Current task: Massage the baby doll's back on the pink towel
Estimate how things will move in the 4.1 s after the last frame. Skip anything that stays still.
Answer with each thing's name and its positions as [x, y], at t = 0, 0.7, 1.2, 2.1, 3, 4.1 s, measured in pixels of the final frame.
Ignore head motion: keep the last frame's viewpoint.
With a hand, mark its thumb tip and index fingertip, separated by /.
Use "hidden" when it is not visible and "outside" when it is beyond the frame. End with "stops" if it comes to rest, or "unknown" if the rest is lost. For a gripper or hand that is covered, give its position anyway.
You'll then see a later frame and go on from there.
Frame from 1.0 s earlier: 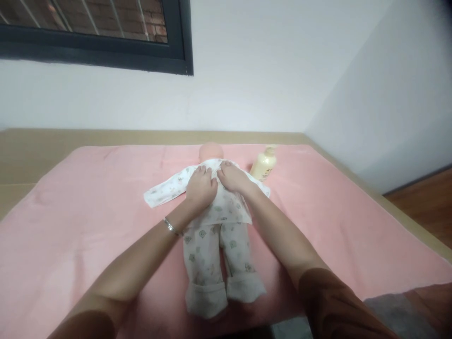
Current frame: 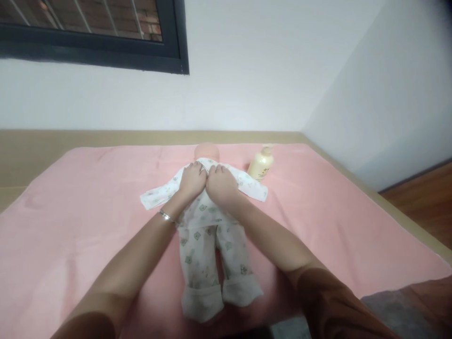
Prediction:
left hand: [203, 171]/[206, 170] [199, 172]/[202, 163] [197, 173]/[201, 165] [196, 172]/[199, 164] [251, 127]/[264, 128] [172, 133]/[193, 124]

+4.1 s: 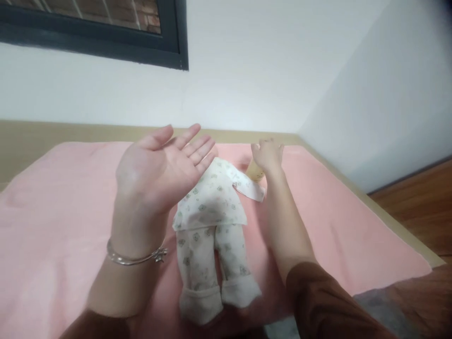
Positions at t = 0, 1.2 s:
left hand: [175, 132]/[195, 123] [189, 134]/[214, 125]
right hand: [255, 144]/[257, 148] [218, 146]/[225, 109]

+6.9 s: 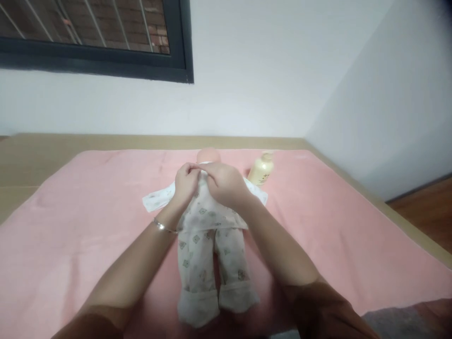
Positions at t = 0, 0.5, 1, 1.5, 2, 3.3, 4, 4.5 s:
left hand: [196, 172]/[200, 170] [197, 176]/[202, 169] [197, 177]/[201, 170] [196, 177]/[202, 171] [196, 177]/[201, 170] [204, 176]/[207, 167] [204, 176]/[207, 164] [205, 175]/[202, 161]
right hand: [209, 176]/[195, 173] [209, 176]/[205, 167] [207, 179]/[202, 169] [199, 187]/[196, 175] [206, 180]/[211, 167] [213, 170]/[215, 168] stops

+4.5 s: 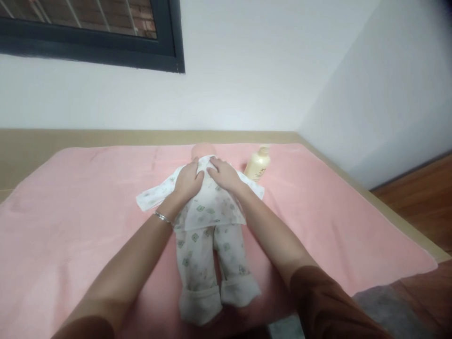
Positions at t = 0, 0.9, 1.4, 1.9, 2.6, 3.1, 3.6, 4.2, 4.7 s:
left hand: [201, 171]/[197, 157] [205, 177]/[197, 166] [204, 175]/[203, 165] [195, 169]/[197, 164] [197, 170]/[198, 166] [199, 174]/[200, 168] [202, 179]/[200, 178] [203, 179]/[201, 181] [196, 171]/[198, 173]
right hand: [209, 168]/[208, 163] [211, 166]/[215, 166] [208, 168]/[216, 161] [206, 171]/[208, 165] [209, 167]/[219, 159] [208, 171]/[214, 168] [213, 166]/[213, 168] [210, 167]/[213, 167] [206, 177]/[210, 169]

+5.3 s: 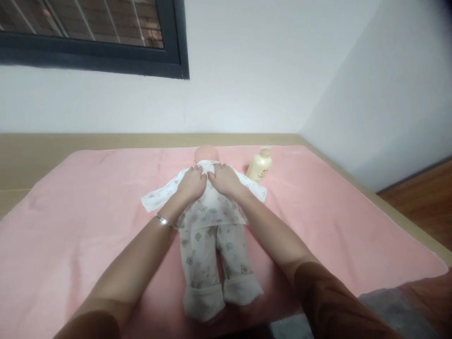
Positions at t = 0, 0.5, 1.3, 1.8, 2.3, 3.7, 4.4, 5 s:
right hand: [210, 171]/[214, 169] [212, 169]/[212, 168] [209, 173]/[210, 165] [212, 171]/[209, 160] [208, 173]/[205, 162] [250, 137]/[251, 133] [247, 144]/[247, 144] [249, 147]/[249, 146]

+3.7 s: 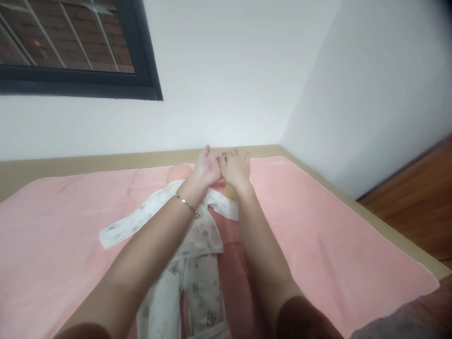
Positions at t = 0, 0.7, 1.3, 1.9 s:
right hand: [222, 157]/[226, 152] [221, 163]/[222, 162] [224, 166]/[225, 165] [224, 166]/[227, 160]

